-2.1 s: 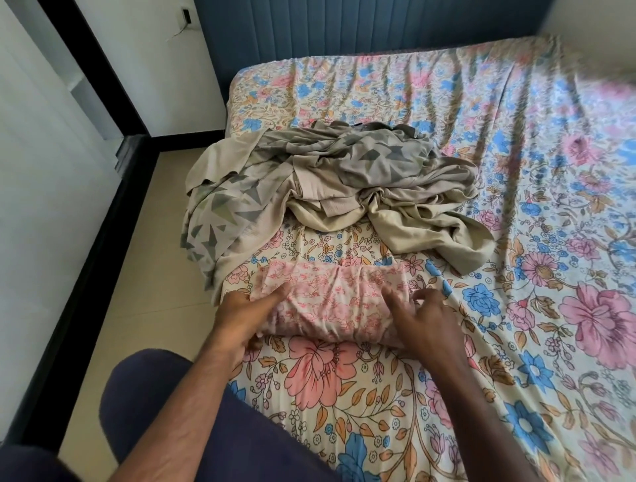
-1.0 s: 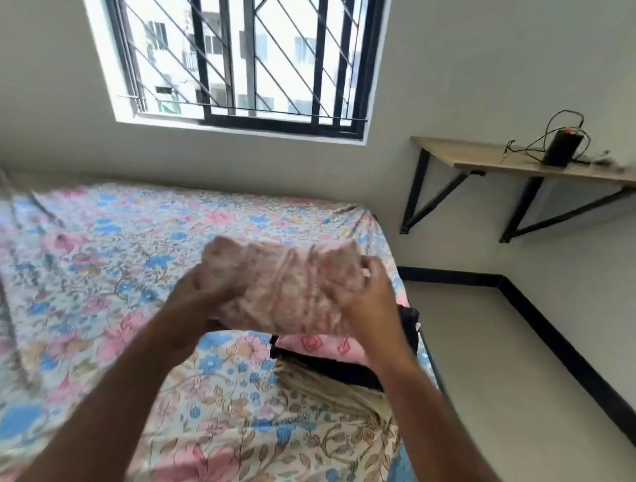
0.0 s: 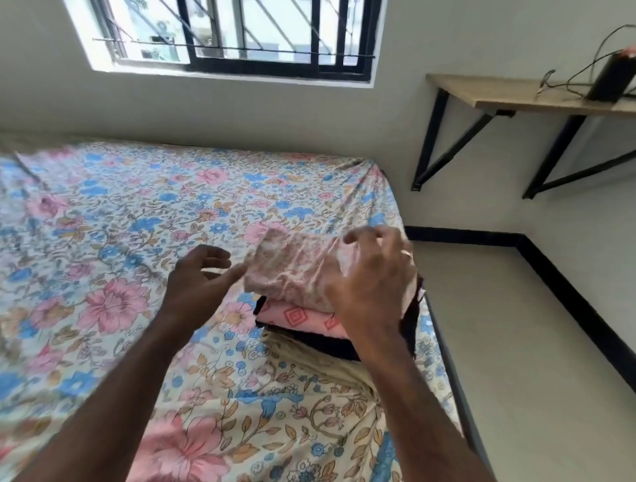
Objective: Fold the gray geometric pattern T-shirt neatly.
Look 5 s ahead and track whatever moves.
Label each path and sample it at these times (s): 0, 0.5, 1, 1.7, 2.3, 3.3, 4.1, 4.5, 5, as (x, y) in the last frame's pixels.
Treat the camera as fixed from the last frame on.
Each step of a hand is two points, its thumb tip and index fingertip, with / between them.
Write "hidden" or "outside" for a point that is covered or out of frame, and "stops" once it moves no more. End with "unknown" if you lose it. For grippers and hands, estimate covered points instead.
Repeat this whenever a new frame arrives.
pink printed shorts: (318, 270) (298, 274) hidden hidden hidden hidden hidden hidden hidden
left hand: (241, 267)/(227, 258) outside outside outside outside outside outside outside outside
right hand: (319, 258)/(337, 242) (15, 374)/(33, 358) outside outside outside outside outside outside outside

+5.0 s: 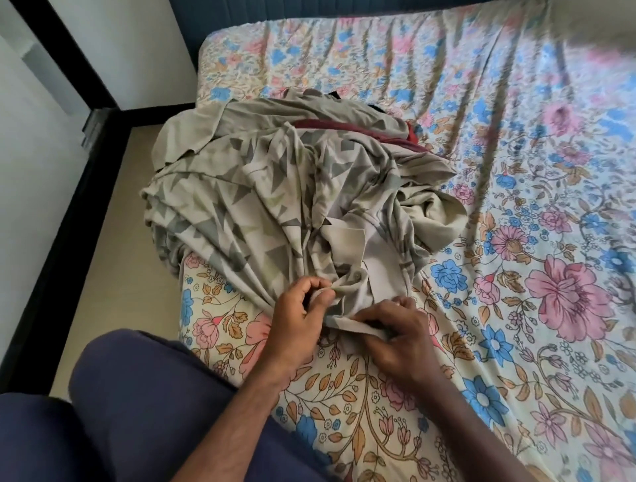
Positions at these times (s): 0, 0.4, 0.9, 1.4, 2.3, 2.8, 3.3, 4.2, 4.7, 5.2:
gray geometric pattern T-shirt: (283, 214) (284, 226) (284, 215) (271, 222) (267, 220) (264, 223) (259, 223) (263, 224) (270, 220) (268, 223)
left hand: (331, 294)/(334, 287) (352, 297)/(349, 300) (345, 302)/(349, 308) (345, 310)/(340, 319) (342, 301)/(346, 300) (338, 296)/(347, 305) (343, 301)/(347, 307) (329, 313)/(317, 334) (359, 305)/(344, 300) (348, 301)/(350, 288)
right hand: (354, 327)/(352, 317) (362, 328)/(358, 319) (351, 321)/(353, 307) (347, 320)/(347, 300) (352, 313)/(349, 303) (345, 309)/(346, 300) (349, 312)/(366, 298) (365, 317)/(361, 306) (369, 323)/(363, 317) (369, 316)/(365, 309)

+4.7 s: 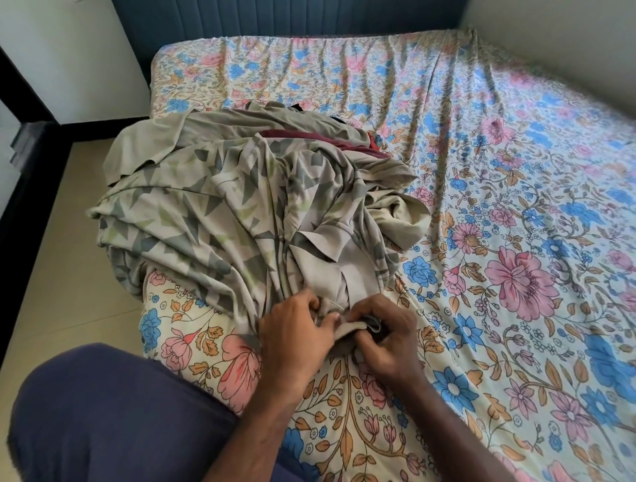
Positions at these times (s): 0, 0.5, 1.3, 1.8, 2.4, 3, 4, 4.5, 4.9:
left hand: (342, 306)/(326, 302) (331, 302)/(332, 288) (332, 308)/(339, 298) (328, 306)/(337, 298) (332, 306)/(333, 300) (323, 301)/(329, 309) (313, 307)/(312, 308) (335, 281)/(309, 313) (293, 274)/(299, 269)
right hand: (353, 322)/(347, 317) (352, 315)/(348, 308) (346, 311)/(344, 297) (342, 313)/(344, 300) (340, 314)/(340, 304) (338, 305)/(336, 310) (330, 339)/(329, 333) (326, 294)/(342, 279) (364, 271)/(365, 272)

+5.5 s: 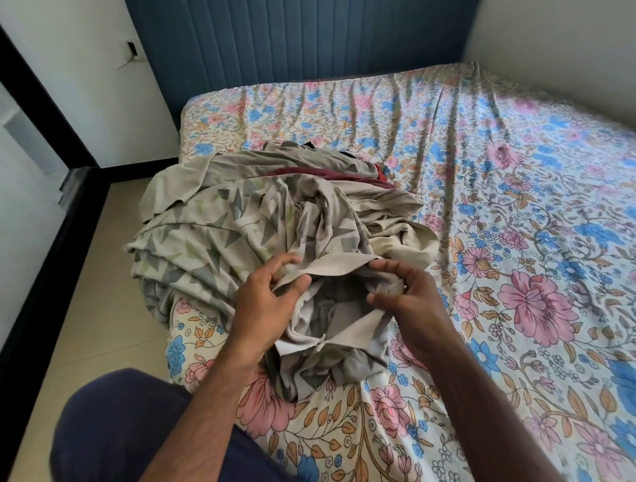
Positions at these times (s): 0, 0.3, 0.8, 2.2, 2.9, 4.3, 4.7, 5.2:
gray geometric pattern T-shirt: (273, 256) (271, 254) (267, 255) (259, 263) (263, 266) (259, 270) (251, 270) (131, 181)
left hand: (302, 274)/(305, 268) (278, 262)/(292, 259) (290, 264)/(300, 270) (318, 348)/(299, 308) (288, 312)/(280, 302) (386, 363)/(352, 328) (325, 264)/(312, 281) (32, 112)/(3, 90)
right hand: (368, 303)/(369, 268) (382, 290)/(372, 262) (385, 302)/(378, 260) (374, 360)/(373, 316) (379, 317)/(381, 313) (315, 274)/(309, 264) (248, 162)/(275, 182) outside

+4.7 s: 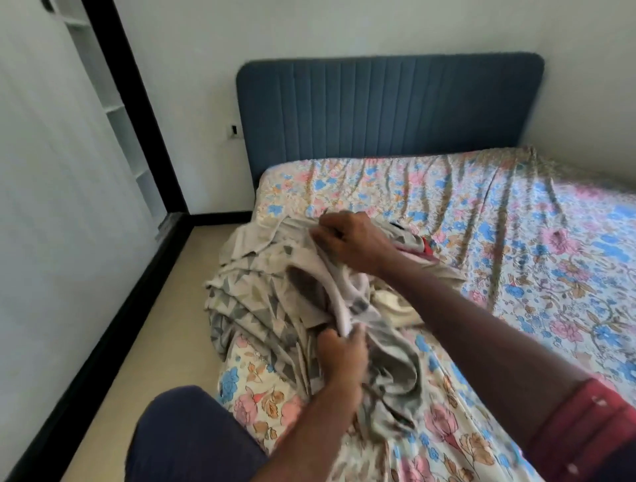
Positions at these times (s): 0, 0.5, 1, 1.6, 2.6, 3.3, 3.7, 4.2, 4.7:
gray geometric pattern T-shirt: (303, 313) (237, 237) (218, 141) (281, 168) (276, 191) (272, 172) (236, 186) (261, 177) (245, 128)
left hand: (365, 317)/(352, 332) (189, 189)/(175, 174) outside outside outside outside outside outside outside
right hand: (314, 229)/(332, 246) (332, 117)/(346, 93) outside outside (362, 57)/(378, 54) (388, 15)/(386, 48) (367, 82)/(379, 54) (350, 6)/(363, 40) outside

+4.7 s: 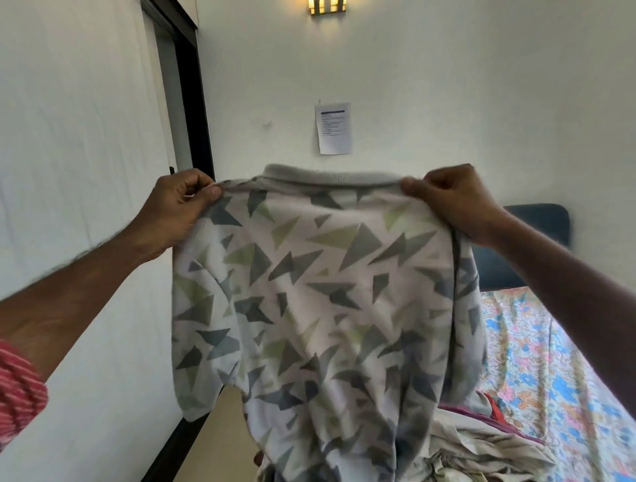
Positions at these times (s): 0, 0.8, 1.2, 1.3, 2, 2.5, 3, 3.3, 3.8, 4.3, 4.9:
gray geometric pattern T-shirt: (328, 328) (339, 314) (390, 279) (404, 261) outside (394, 475) outside outside outside outside outside
left hand: (219, 190)/(219, 199) (252, 202)/(239, 163) (272, 129)/(216, 24) (272, 79)/outside (335, 402)/(332, 352) (342, 417)/(334, 378) (408, 407)/(393, 385) (488, 449)/(469, 413) (479, 451)/(457, 437) (498, 464)/(475, 400) outside/(468, 455)
right hand: (412, 173)/(427, 203) (433, 189)/(456, 136) (547, 51)/outside outside (506, 399)/(497, 353) (433, 381)/(445, 392) (485, 404)/(507, 421) (506, 443)/(522, 434) (531, 440)/(539, 447) (547, 377)/(557, 373) outside

